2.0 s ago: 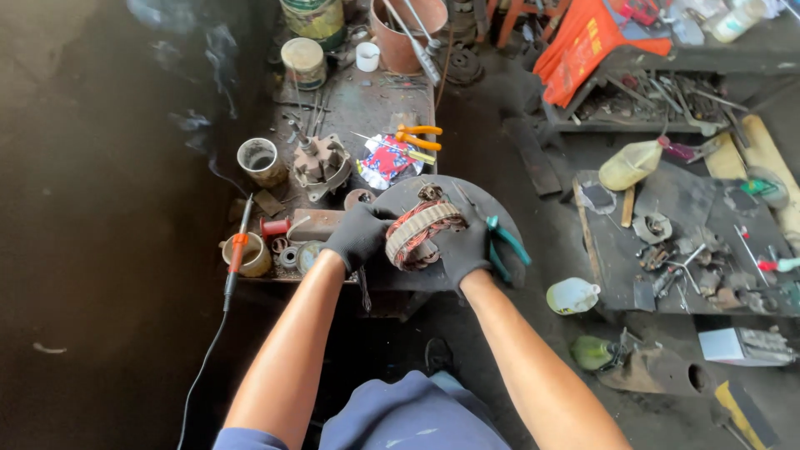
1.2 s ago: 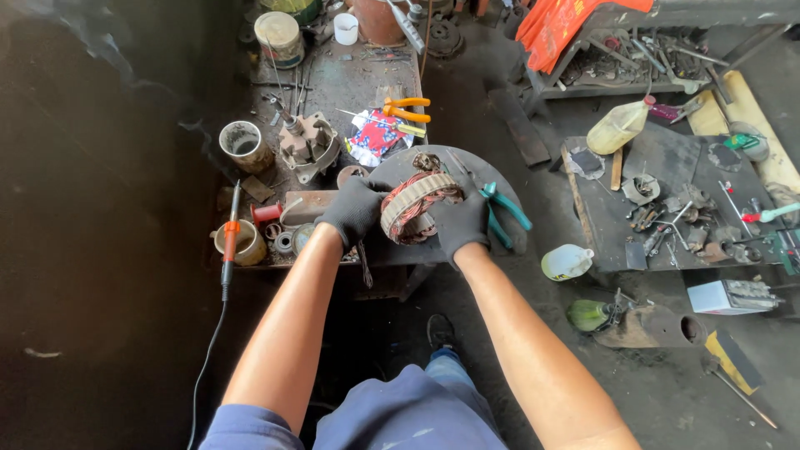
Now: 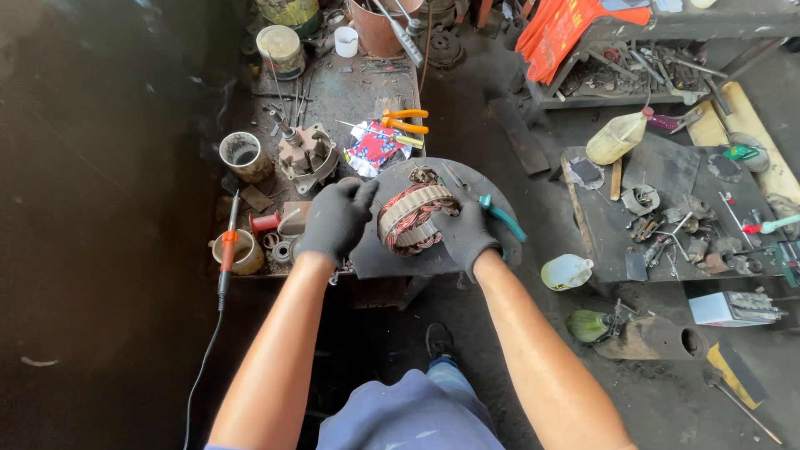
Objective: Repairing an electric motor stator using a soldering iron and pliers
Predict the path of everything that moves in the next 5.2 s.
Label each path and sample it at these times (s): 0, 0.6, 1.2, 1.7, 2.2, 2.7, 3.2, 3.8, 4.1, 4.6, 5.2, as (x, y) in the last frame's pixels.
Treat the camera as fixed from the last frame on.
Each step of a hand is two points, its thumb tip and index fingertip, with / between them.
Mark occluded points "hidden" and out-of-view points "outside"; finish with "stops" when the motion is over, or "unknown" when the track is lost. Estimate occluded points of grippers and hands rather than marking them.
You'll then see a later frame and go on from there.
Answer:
copper-wound motor stator: (418, 216) (426, 212) (439, 209) stops
teal-handled pliers: (498, 214) (516, 229) (471, 229) stops
bundle of solder wire: (334, 275) hidden hidden hidden hidden (461, 325) (468, 312) (394, 233) (369, 207) (382, 223) (386, 249)
left hand: (375, 191)/(374, 203) (406, 246)/(392, 224) (412, 235)/(404, 206) (424, 226)/(410, 190) (433, 231)/(398, 206) (411, 272)/(416, 261) (386, 274)/(334, 254) (362, 234)/(363, 247) (376, 218)/(363, 226) (387, 232)/(365, 235) (382, 288)/(367, 265)
right hand: (425, 209)/(431, 177) (452, 223)/(452, 177) (469, 249)/(479, 210) (468, 245)/(481, 194) (484, 226)/(490, 198) (500, 303)/(485, 260) (470, 324)/(453, 322) (420, 315)/(405, 281) (468, 283)/(460, 273) (464, 277)/(458, 268) (486, 296)/(476, 285)

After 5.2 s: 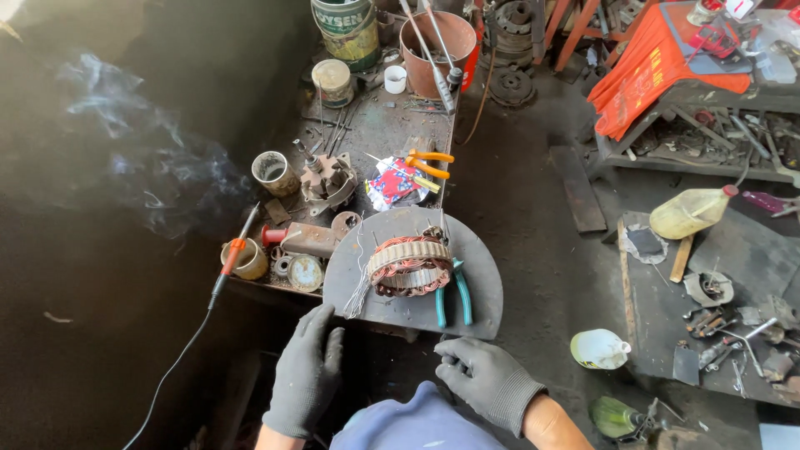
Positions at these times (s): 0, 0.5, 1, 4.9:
orange soldering iron: (234, 254) (234, 254) (235, 248) (440, 423)
bundle of solder wire: (356, 296) (356, 296) (356, 296) (301, 273)
left hand: (339, 334)/(333, 307) (299, 319)/(297, 303) (233, 264)/(225, 274) (314, 247)/(315, 226)
right hand: (442, 369)/(437, 354) (429, 382)/(423, 362) (391, 400)/(389, 380) outside

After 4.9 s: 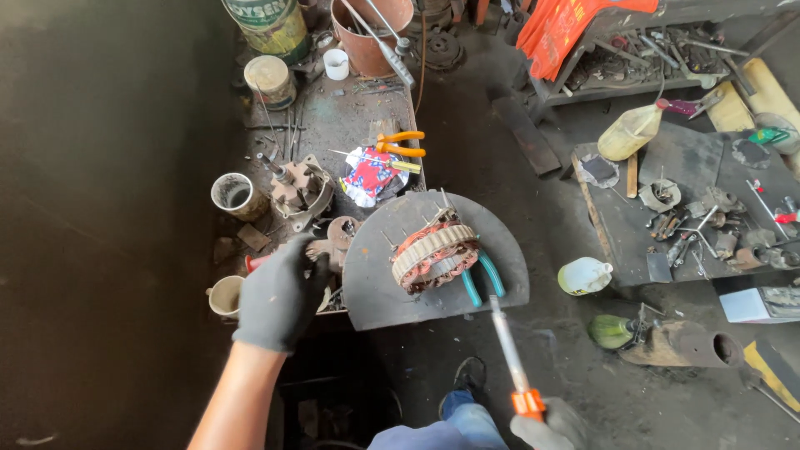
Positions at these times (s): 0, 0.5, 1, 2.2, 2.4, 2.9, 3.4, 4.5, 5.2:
orange soldering iron: (526, 400) (489, 318) (478, 315) (472, 313) stops
bundle of solder wire: (328, 295) (304, 304) (334, 289) (350, 291) (353, 290) (357, 290) (357, 288) (351, 288) (349, 289)
left hand: (321, 263)/(314, 240) (304, 307)/(305, 296) (329, 295)/(334, 286) (348, 297)/(351, 287) stops
right hand: (541, 436)/(509, 441) (498, 328)/(489, 311) (485, 326)/(480, 309) (481, 324)/(472, 307) stops

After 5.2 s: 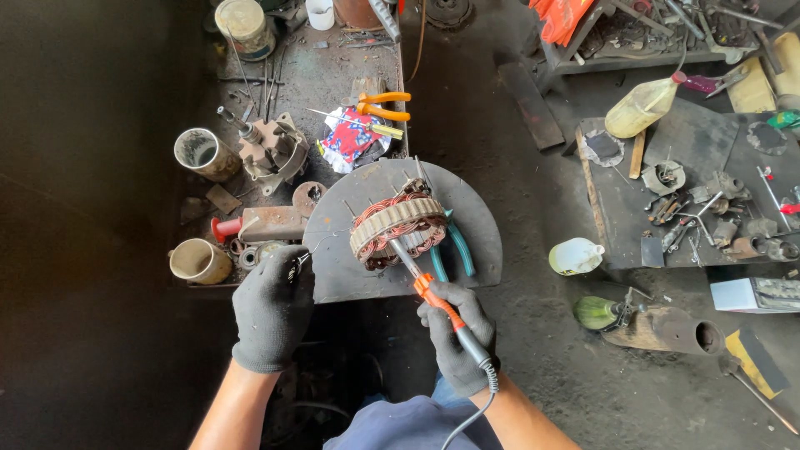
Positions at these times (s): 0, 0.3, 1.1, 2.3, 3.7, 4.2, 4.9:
bundle of solder wire: (300, 261) (303, 262) (318, 265) hidden hidden hidden hidden
left hand: (304, 274)/(307, 254) (306, 273)/(309, 259) (331, 272)/(327, 256) (376, 275)/(342, 239) (369, 260)/(346, 246) stops

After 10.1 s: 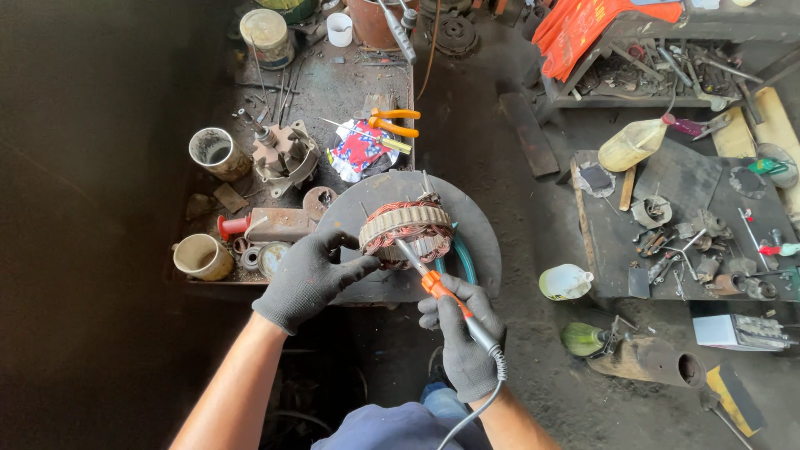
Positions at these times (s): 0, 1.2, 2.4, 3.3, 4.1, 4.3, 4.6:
left hand: (377, 261)/(360, 253) (373, 264)/(377, 244) (372, 263)/(376, 250) (375, 261)/(364, 242) (373, 263)/(363, 248) (374, 263)/(360, 251) (371, 264)/(357, 252)

